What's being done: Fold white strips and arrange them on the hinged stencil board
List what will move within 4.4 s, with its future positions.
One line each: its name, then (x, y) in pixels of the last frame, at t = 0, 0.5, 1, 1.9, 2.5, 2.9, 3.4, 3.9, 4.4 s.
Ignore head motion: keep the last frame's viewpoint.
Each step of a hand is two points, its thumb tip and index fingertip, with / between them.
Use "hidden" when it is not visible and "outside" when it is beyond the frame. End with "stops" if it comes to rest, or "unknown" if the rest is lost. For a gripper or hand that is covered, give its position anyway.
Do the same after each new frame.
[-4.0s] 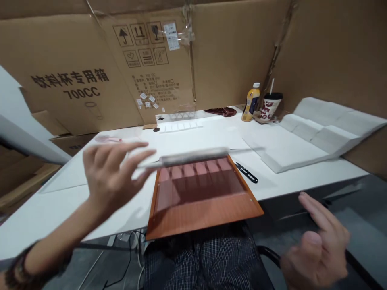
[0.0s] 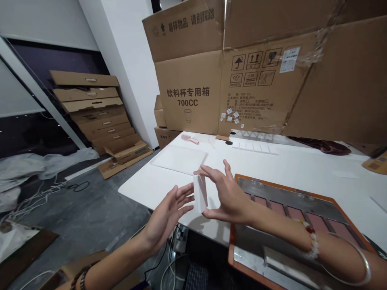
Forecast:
stack of white strips: (201, 193) (174, 212) (162, 214) (166, 229) (164, 241) (167, 243) (169, 245) (153, 254) (147, 254)
left hand: (181, 184)/(198, 184) (142, 221)/(169, 212) (132, 235)/(150, 210) (175, 231)/(177, 219) (173, 244)/(175, 232) (177, 255)/(178, 232) (178, 254)/(179, 231) (161, 258)/(166, 239) (152, 256)/(158, 241)
right hand: (205, 207)/(200, 167) (182, 217)/(163, 195) (171, 219)/(152, 192) (173, 246)/(156, 210) (194, 224)/(157, 212) (200, 237)/(160, 220) (200, 249)/(156, 237) (179, 244)/(145, 230) (162, 241)/(134, 223)

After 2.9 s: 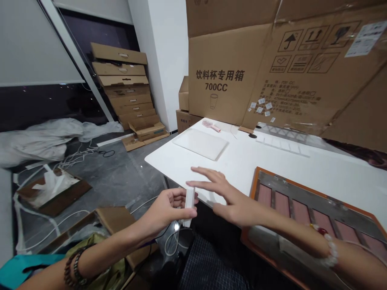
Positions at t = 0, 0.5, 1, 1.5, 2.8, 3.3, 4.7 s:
stack of white strips: (189, 205) (191, 206) (175, 210) (167, 210) (172, 206) stops
left hand: (199, 214)/(198, 199) (200, 213)/(199, 199) (184, 214)/(186, 202) (174, 211)/(177, 204) (177, 209)/(181, 201) (179, 214)/(177, 199) (178, 200)/(181, 195)
right hand: (221, 206)/(188, 183) (220, 215)/(185, 195) (198, 208)/(171, 190) (183, 203)/(161, 183) (183, 205)/(163, 197) (186, 198)/(167, 180) (188, 222)/(170, 223)

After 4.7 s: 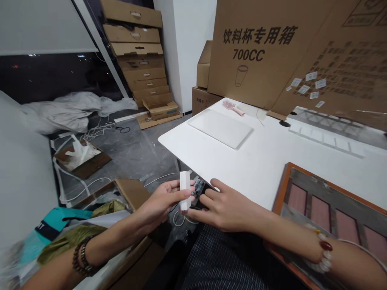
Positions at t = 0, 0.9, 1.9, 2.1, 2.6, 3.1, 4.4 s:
stack of white strips: (185, 191) (184, 189) (191, 198) (192, 209) (186, 190) (189, 191) (285, 157)
left hand: (195, 190)/(195, 183) (194, 193)/(193, 179) (199, 219)/(198, 192) (200, 226)/(202, 199) (197, 205)/(194, 182) (198, 195)/(196, 182) (295, 150)/(292, 159)
right hand: (203, 214)/(183, 211) (207, 216)/(193, 186) (213, 215)/(192, 213) (215, 201)/(193, 193) (212, 235)/(186, 230) (214, 236)/(195, 244) (282, 174)/(289, 130)

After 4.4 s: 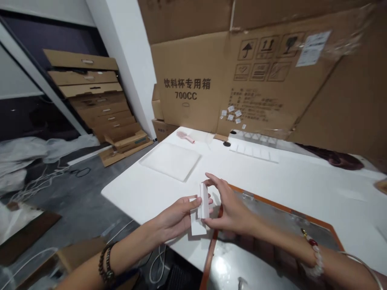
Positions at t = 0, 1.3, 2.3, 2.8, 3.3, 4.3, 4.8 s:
stack of white strips: (203, 202) (314, 154) (292, 174) (293, 191) (288, 182) (278, 175) (278, 175)
black thread snips: hidden hidden hidden hidden hidden outside (360, 253)
left hand: (205, 198)/(211, 201) (290, 135)/(286, 138) (287, 141)/(288, 137) (286, 154)/(286, 156) (284, 153)/(279, 155) unknown
right hand: (206, 218)/(205, 175) (333, 166)/outside (315, 185)/(299, 127) (330, 209)/(291, 135) (325, 199)/(286, 135) (310, 183)/(317, 160) (362, 263)/(352, 256)

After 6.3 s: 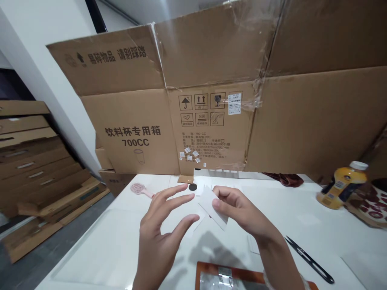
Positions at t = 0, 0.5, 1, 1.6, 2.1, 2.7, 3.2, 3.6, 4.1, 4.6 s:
single white strip: (213, 207) (206, 214) (205, 215) (203, 214) (201, 207) (202, 210) (202, 210) (202, 210) (201, 205) (199, 203)
left hand: (193, 212)/(193, 197) (193, 212)/(194, 205) (189, 208)/(191, 209) (191, 204)/(192, 205) (177, 198)/(179, 197) (179, 202)/(184, 206) (179, 202)/(182, 205) (181, 201)/(184, 205) (183, 202)/(183, 198) (186, 203)/(186, 205)
right hand: (211, 205)/(217, 211) (203, 209)/(208, 218) (201, 211)/(208, 219) (200, 210)/(208, 216) (200, 202)/(208, 214) (200, 205)/(209, 215) (199, 205)/(211, 215) (200, 204)/(212, 212) (200, 201)/(209, 212) (199, 200)/(203, 210)

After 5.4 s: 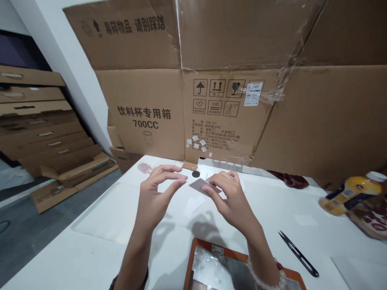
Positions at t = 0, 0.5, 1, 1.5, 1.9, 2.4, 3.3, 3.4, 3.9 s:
single white strip: (201, 187) (202, 188) (202, 190) (211, 208) hidden hidden (230, 205) (230, 206) (224, 202)
left hand: (184, 178)/(186, 180) (193, 184)/(191, 183) (186, 177)/(186, 182) (186, 190)/(185, 178) (189, 188)/(186, 179) (199, 189)/(193, 176) (237, 205)/(230, 199) (237, 206)/(229, 199) (231, 202)/(224, 196)
right hand: (204, 186)/(208, 194) (202, 186)/(207, 196) (201, 187)/(205, 196) (212, 193)/(215, 193) (199, 200)/(204, 194) (229, 185)/(230, 184) outside outside outside

